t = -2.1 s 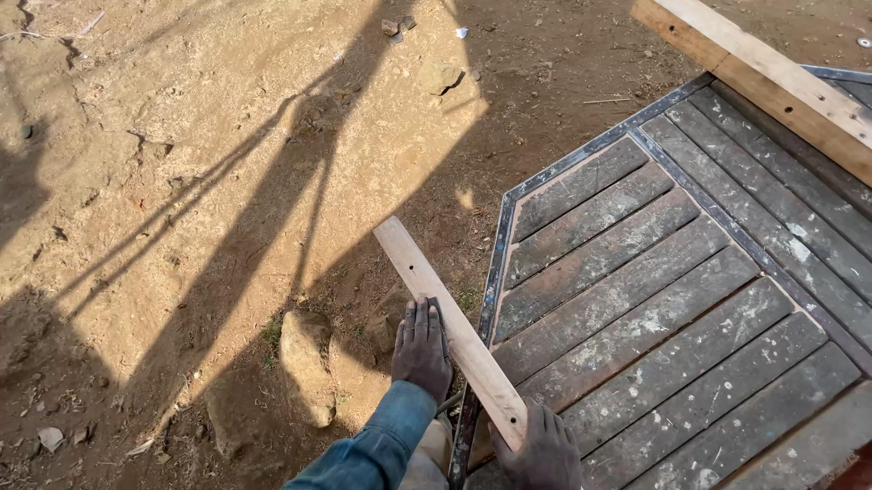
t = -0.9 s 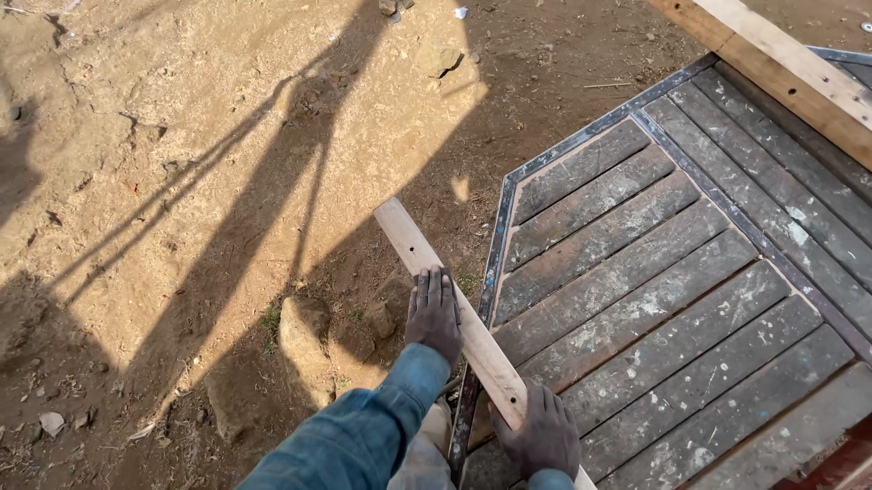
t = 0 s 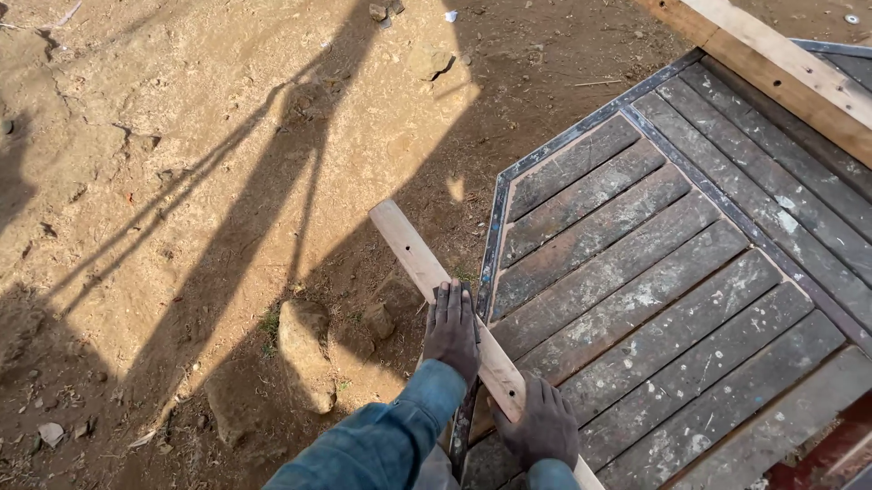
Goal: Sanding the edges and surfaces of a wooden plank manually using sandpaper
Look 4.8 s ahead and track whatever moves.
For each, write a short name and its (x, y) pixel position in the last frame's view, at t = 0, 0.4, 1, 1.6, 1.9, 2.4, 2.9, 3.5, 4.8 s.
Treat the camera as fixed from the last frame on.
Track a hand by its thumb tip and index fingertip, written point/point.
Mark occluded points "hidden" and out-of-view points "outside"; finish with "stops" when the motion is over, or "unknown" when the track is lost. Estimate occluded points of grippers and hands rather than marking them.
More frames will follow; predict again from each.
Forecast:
narrow pale wooden plank: (490, 361) (494, 363) (482, 350) stops
dark folded sandpaper: (461, 299) (463, 297) (450, 308) (424, 272) (422, 265) (407, 248) (398, 243) (393, 216) (387, 209)
left hand: (475, 326)/(465, 291) (478, 322)/(468, 291) (461, 336)/(450, 300) (436, 294)/(422, 265) (428, 289)/(417, 256) (417, 264)/(404, 240) (407, 255)/(394, 232) (406, 232)/(387, 208) (386, 218)/(382, 194)

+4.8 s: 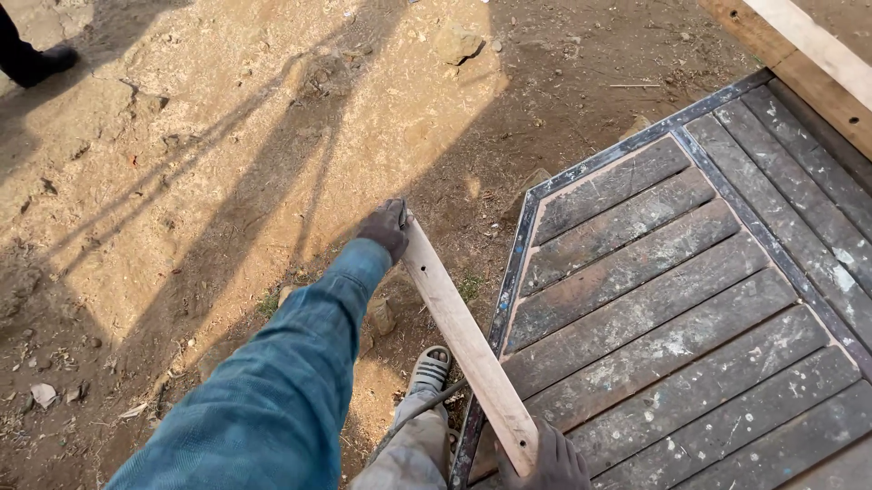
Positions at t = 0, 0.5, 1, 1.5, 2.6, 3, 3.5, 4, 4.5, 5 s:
dark folded sandpaper: (403, 216) (403, 222) (401, 214) (401, 213) (396, 226) (392, 229) (413, 263) (398, 238) (408, 242) (417, 237)
left hand: (402, 227)/(399, 199) (407, 227)/(401, 203) (406, 212)/(409, 207) (402, 216)/(406, 202) (392, 237)/(390, 212) (396, 239)/(384, 216) (422, 284)/(404, 253) (425, 259)/(401, 228) (437, 267)/(419, 234) (440, 258)/(429, 227)

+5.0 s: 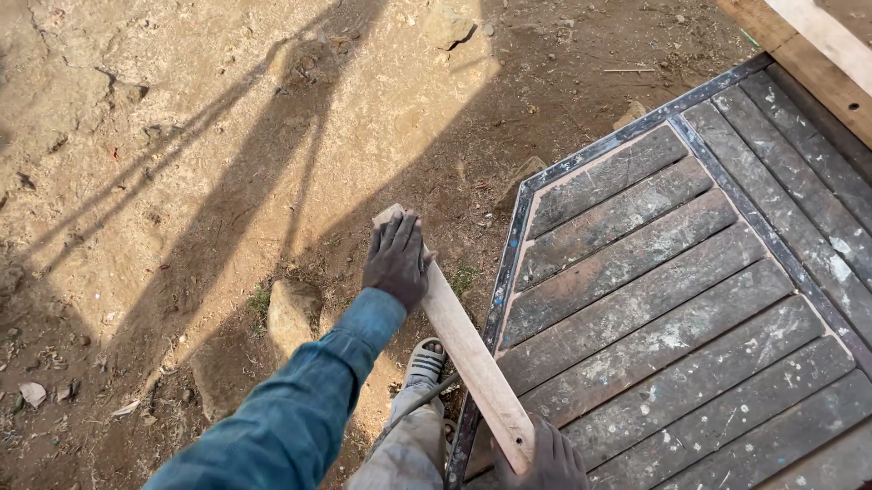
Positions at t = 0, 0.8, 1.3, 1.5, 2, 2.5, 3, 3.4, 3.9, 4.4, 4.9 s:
dark folded sandpaper: (407, 231) (426, 246) (418, 274) (400, 234) (391, 221) (385, 217) (410, 259) (435, 294) (419, 269) (427, 273) (457, 313)
left hand: (432, 253)/(419, 221) (453, 273)/(443, 241) (446, 307)/(439, 268) (434, 253)/(410, 220) (422, 227)/(390, 201) (405, 218)/(375, 197) (445, 273)/(422, 244) (467, 317)/(450, 279) (451, 284)/(433, 251) (458, 295)/(442, 258) (486, 339)/(474, 298)

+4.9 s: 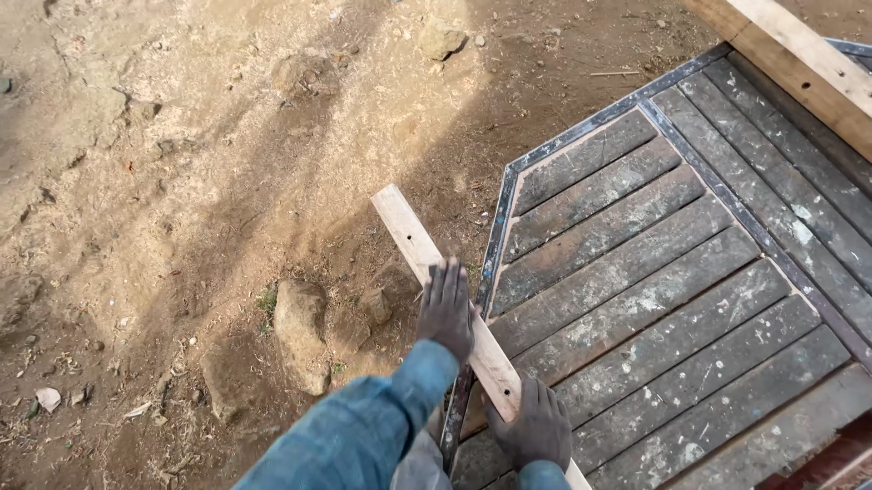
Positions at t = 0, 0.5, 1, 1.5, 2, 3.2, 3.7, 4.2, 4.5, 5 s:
narrow pale wooden plank: (488, 357) (494, 358) (504, 366) (499, 360) (492, 354) (490, 349) (491, 353) (475, 361) (492, 407) (498, 391)
dark folded sandpaper: (448, 282) (459, 318) (470, 342) (461, 331) (453, 321) (432, 291) (457, 340) (490, 384) (525, 439) (565, 445)
left hand: (475, 305)/(463, 267) (482, 352)/(476, 311) (487, 381)/(489, 339) (487, 362)/(477, 322) (473, 346)/(462, 307) (449, 312)/(436, 277) (477, 375)/(465, 333) (499, 382)/(499, 353) (529, 422)/(510, 440) (438, 276)/(410, 244)
right hand: (485, 401)/(520, 375) (485, 398)/(520, 375) (493, 394)/(521, 372) (488, 400)/(519, 373) (484, 401)/(518, 373) (486, 402)/(517, 372) (486, 403)/(519, 372) (483, 413)/(511, 363) (503, 448)/(541, 413) (543, 457)/(588, 446)

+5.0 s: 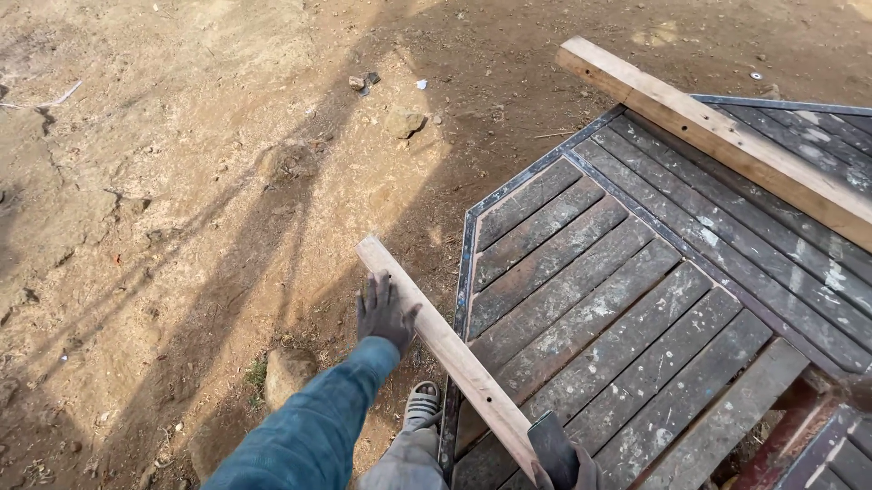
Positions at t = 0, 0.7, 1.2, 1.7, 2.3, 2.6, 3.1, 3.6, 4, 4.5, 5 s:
narrow pale wooden plank: (476, 382) (479, 365) (488, 375) (514, 407) (521, 420) (539, 431) (511, 417) (499, 399) (499, 399) (499, 399) (503, 410)
dark folded sandpaper: (552, 446) (561, 457) (589, 449) outside outside outside (563, 489) (552, 475) (536, 448) (552, 475) outside
left hand: (418, 302)/(392, 280) (423, 277)/(396, 249) outside/(572, 483) (468, 401)/(493, 358) outside outside outside/(562, 444) (534, 464)/(534, 444) (508, 437)/(527, 421) (531, 443)/(533, 415) (519, 415)/(510, 401)
right hand: (534, 461)/(572, 444) (542, 465)/(583, 453) (568, 465)/(600, 453) outside outside outside outside/(579, 473) outside/(567, 470) (545, 477)/(548, 467) (572, 485)/(563, 485) outside

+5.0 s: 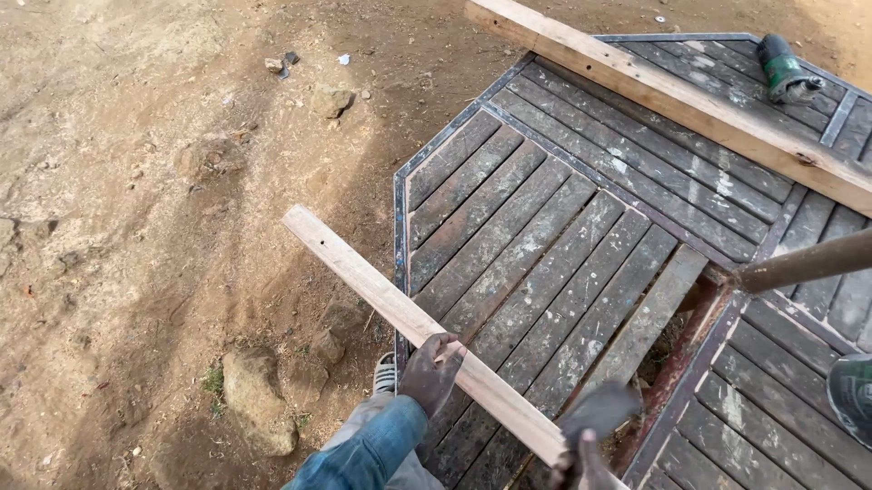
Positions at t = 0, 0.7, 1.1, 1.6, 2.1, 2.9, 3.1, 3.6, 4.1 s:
narrow pale wooden plank: (441, 348) (439, 348) (441, 351) (423, 336) (448, 349) (440, 345) stops
dark folded sandpaper: (599, 414) (584, 408) (536, 417) (477, 390) (436, 354) (420, 359) (416, 367) (422, 377) (411, 373)
left hand: (461, 355)/(455, 345) (470, 390)/(470, 368) (478, 384)/(475, 359) (494, 367)/(469, 357) (442, 331)/(432, 309) (438, 327)/(413, 311) (426, 322)/(418, 338) (430, 344)/(411, 337) (406, 325)/(404, 336)
right hand: (588, 449)/(570, 459) (587, 443)/(561, 461) (535, 443)/(518, 468) (491, 417)/(498, 432) (544, 389)/(548, 390) (550, 398)/(558, 402) stops

